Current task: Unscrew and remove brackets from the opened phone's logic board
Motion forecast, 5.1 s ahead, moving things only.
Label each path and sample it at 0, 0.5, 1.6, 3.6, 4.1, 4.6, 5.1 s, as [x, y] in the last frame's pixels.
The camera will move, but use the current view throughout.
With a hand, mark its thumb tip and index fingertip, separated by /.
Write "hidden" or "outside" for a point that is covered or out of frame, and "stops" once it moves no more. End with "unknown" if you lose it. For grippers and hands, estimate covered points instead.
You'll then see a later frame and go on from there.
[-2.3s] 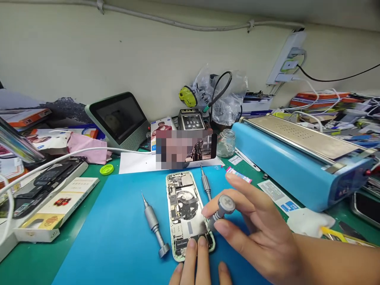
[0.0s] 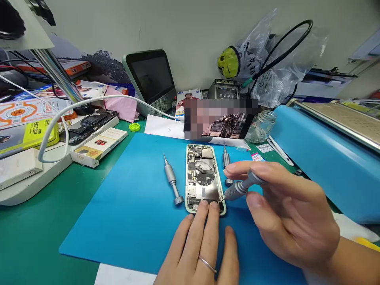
gray precision screwdriver: [242, 187] [242, 179] [248, 181] [226, 172] [218, 177] [218, 177] [217, 185]
left hand: [235, 260]/[231, 227] [239, 275]/[231, 227] [225, 263]/[229, 226] unknown
right hand: [242, 192]/[253, 165] [231, 193]/[251, 158] [236, 189]/[256, 156] [220, 183]/[228, 149] [215, 188]/[216, 154] [214, 190]/[216, 156] [213, 190]/[212, 157]

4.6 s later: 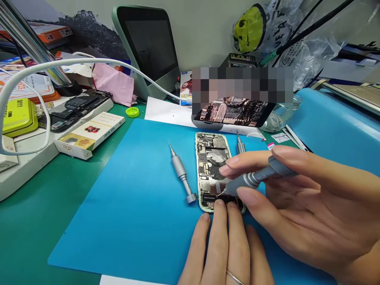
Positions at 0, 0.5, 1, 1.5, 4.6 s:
gray precision screwdriver: [256, 177] [256, 187] [253, 182] [250, 180] [310, 204]
left hand: [242, 232]/[251, 227] [242, 246]/[253, 229] unknown
right hand: [239, 190]/[279, 150] [238, 189]/[273, 152] [244, 193]/[281, 153] [242, 193]/[285, 155] unknown

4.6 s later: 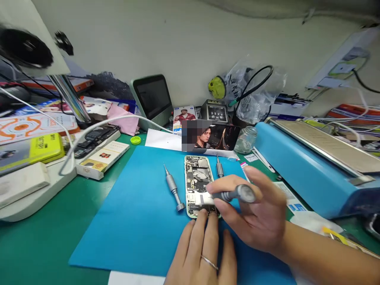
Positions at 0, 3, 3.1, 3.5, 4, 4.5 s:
gray precision screwdriver: [233, 194] [217, 193] [218, 194] [223, 200] [237, 167] [232, 166]
left hand: [223, 248]/[229, 228] [210, 203]/[201, 180] [210, 202]/[201, 180] [176, 180]/[168, 163] [158, 172]/[152, 160] [157, 173]/[151, 164]
right hand: [217, 198]/[239, 163] [205, 203]/[203, 185] unknown

